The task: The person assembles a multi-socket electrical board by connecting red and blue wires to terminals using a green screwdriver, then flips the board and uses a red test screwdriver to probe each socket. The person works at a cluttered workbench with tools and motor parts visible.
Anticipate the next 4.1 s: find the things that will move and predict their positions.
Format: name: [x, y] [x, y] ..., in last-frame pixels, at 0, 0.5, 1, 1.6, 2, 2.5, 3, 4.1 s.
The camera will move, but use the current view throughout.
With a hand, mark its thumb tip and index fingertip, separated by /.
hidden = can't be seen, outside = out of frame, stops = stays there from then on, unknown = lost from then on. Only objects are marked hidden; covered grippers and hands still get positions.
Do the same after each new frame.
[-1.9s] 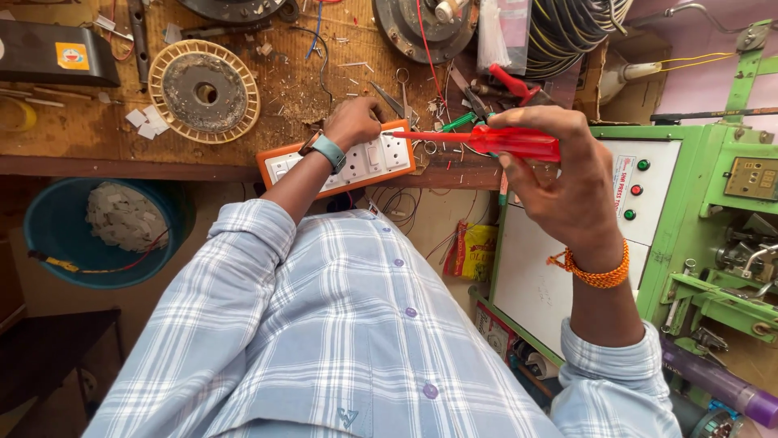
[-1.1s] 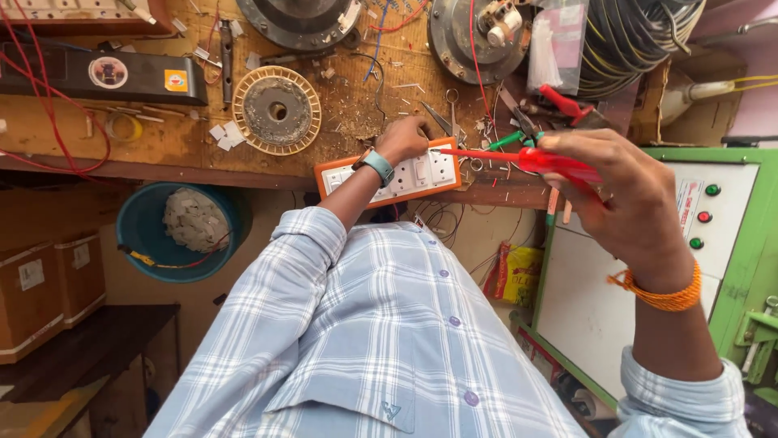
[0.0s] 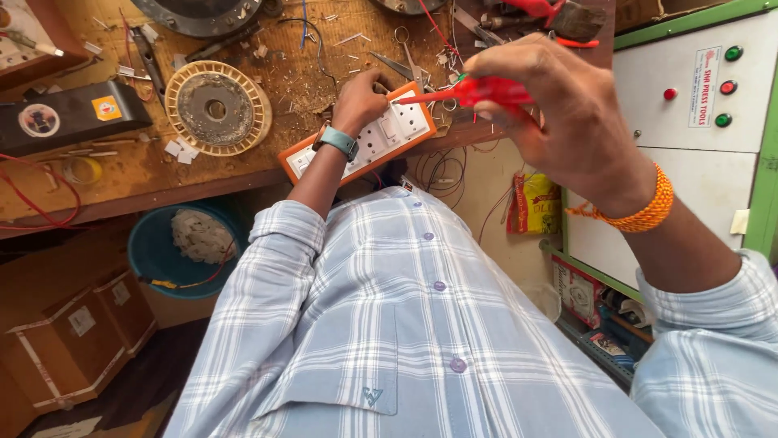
orange and white socket board: [359, 139] [359, 139] [362, 141] [362, 141] [362, 141] [355, 119] [349, 117] [336, 120]
red test screwdriver: [468, 92] [471, 83] [484, 70] [676, 149] [513, 169] [411, 150] [506, 167] [527, 172]
left hand: [380, 100]/[391, 87] [383, 98]/[391, 85] [315, 44]/[313, 35] [292, 31]/[290, 11] [282, 19]/[288, 0] [318, 56]/[323, 43] [377, 98]/[377, 92] [364, 107]/[365, 98]
right hand: [484, 92]/[501, 51] [488, 73]/[512, 18] [488, 80]/[518, 32] [651, 188]/[700, 154] [500, 160]/[506, 147] [395, 160]/[388, 130] [490, 127]/[492, 126] [516, 136]/[518, 137]

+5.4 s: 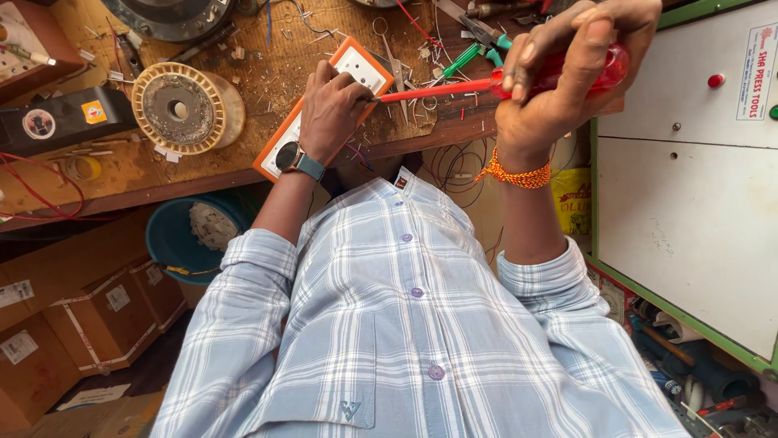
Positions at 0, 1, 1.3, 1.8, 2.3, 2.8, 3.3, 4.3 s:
orange and white socket board: [323, 113] [328, 112] [327, 115] [321, 122] [321, 129] [313, 125] stops
red test screwdriver: [504, 83] [413, 71] [401, 91] [407, 85] [404, 77] [413, 70] [416, 67] [415, 86]
left hand: [368, 101]/[367, 95] [372, 94]/[374, 84] [373, 96]/[376, 71] [395, 107]/[396, 34] [403, 91]/outside [417, 99]/[377, 7] [292, 26]/[291, 20] [317, 103]/[312, 90]
right hand: [602, 31]/[587, 25] [412, 84]/[435, 36] [402, 101]/[411, 55] [403, 125]/[380, 103] [413, 98]/[394, 49] [416, 86]/[419, 41] [434, 77]/[414, 26] [422, 99]/[431, 48]

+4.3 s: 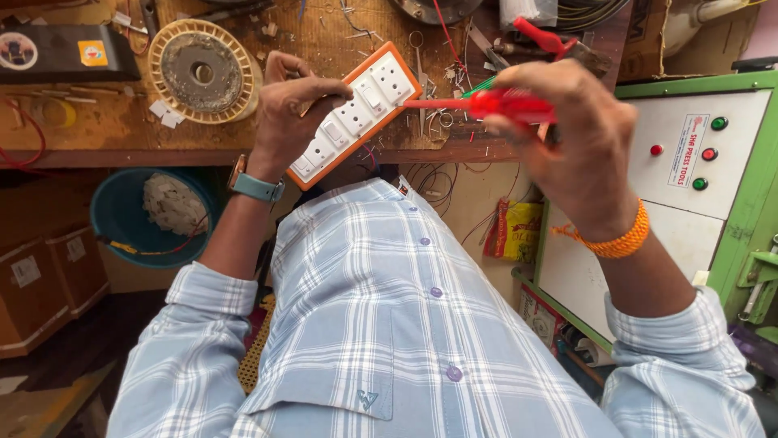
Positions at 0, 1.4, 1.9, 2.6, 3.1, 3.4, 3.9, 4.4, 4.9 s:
red test screwdriver: [484, 105] [496, 117] [463, 177] [407, 129] [375, 136] [348, 134] [311, 129] [321, 85] [327, 105]
left hand: [344, 98]/[344, 84] [301, 129]/[303, 121] [307, 138]/[313, 130] [315, 132]/[326, 122] [316, 129]/[326, 119] [317, 127]/[326, 116] [318, 120]/[328, 110] [317, 117]/[324, 108] [320, 114]/[325, 104]
right hand: [481, 118]/[516, 76] [505, 128]/[550, 98] [482, 187]/[509, 173] [438, 135]/[466, 101] [397, 140]/[408, 116] [374, 128]/[361, 108] [333, 125]/[313, 99] [323, 67]/outside [342, 79]/[336, 48]

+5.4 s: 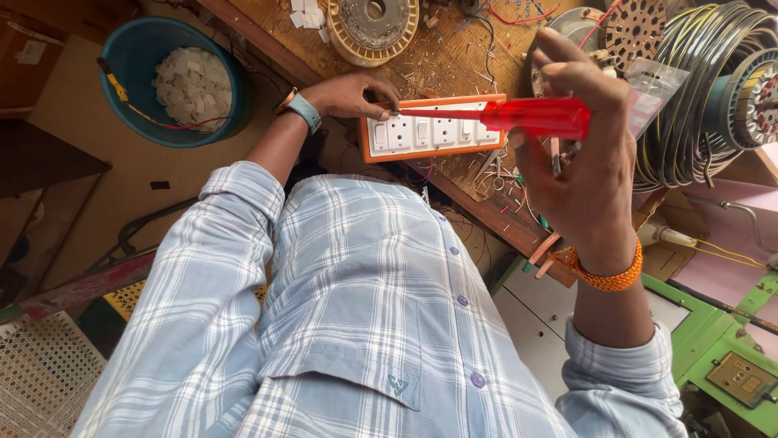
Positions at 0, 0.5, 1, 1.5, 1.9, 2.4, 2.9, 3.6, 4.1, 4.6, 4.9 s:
orange and white socket board: [433, 128] [439, 127] [444, 122] [450, 126] [470, 111] [493, 99] [496, 101] [484, 108] [487, 97] [449, 123] [461, 128]
red test screwdriver: [498, 116] [520, 108] [506, 145] [514, 146] [516, 146] [511, 112] [506, 119] [502, 130] [501, 145] [506, 139] [528, 141]
left hand: [397, 125]/[402, 109] [390, 118]/[400, 110] [391, 111]/[399, 110] [390, 121]/[392, 110] [422, 152]/[418, 126] [422, 159]/[452, 110] [429, 166]/[467, 114] [440, 139]/[480, 76] [349, 39]/[366, 56] [375, 126]/[383, 104] [382, 126]/[392, 107]
right hand: [513, 122]/[556, 85] [532, 109]/[584, 66] [499, 158]/[560, 114] [511, 173]/[543, 147] [504, 170]/[573, 131] [501, 165]/[531, 115] [512, 139]/[564, 96] [491, 154]/[547, 118] [487, 166]/[528, 130] [506, 162]/[552, 128] [528, 173]/[578, 133]

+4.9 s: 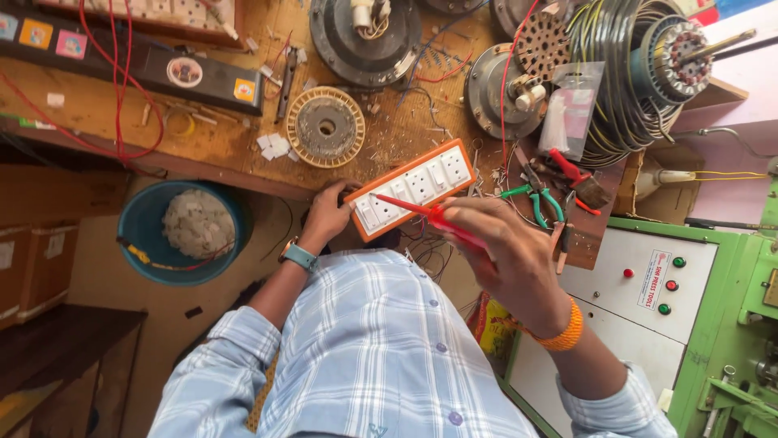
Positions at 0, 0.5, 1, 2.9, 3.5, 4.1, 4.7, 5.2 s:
orange and white socket board: [410, 190] [412, 184] [415, 182] [429, 188] stops
red test screwdriver: [435, 215] [441, 210] [434, 205] hidden hidden [517, 317] [554, 314] [662, 361]
left hand: [354, 203]/[356, 185] [357, 200]/[359, 186] [357, 196]/[362, 177] [415, 94]/[440, 79] [410, 103]/[421, 98] [409, 145]/[413, 139] [372, 208]/[376, 203] [406, 227]/[411, 227]
right hand: [447, 231]/[459, 205] [456, 234]/[467, 197] [432, 227]/[459, 186] unknown

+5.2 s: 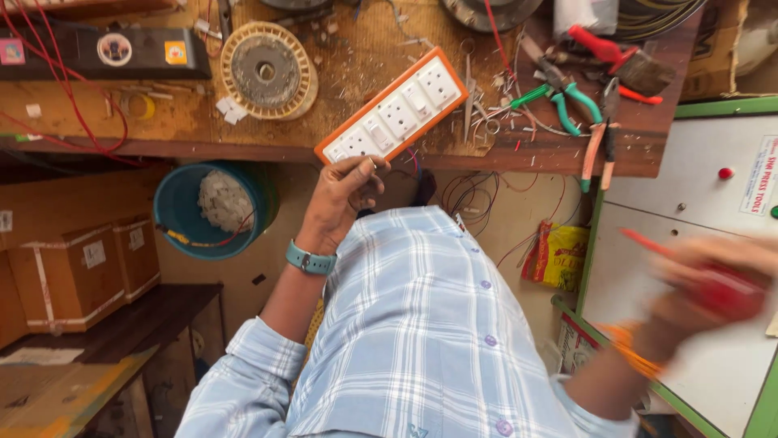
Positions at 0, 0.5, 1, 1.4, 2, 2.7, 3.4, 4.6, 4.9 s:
red test screwdriver: [705, 280] [429, 199] [437, 179] [398, 156] [399, 164] [405, 165] [407, 164] [551, 199] [511, 209]
left hand: [369, 166]/[379, 165] [376, 173]/[382, 174] [361, 187]/[341, 146] [350, 171]/[335, 118] [321, 149]/[303, 110] [323, 156]/[336, 151] [315, 155]/[334, 155] [361, 155]/[358, 148] [358, 154]/[361, 145]
right hand: [607, 217]/[639, 217] [386, 193]/[389, 173] [406, 165]/[408, 158] [372, 152]/[379, 145] [358, 146]/[366, 143] [362, 149]/[369, 147] [361, 147]/[368, 151] [623, 196]/[669, 185] [564, 216]/[641, 212]

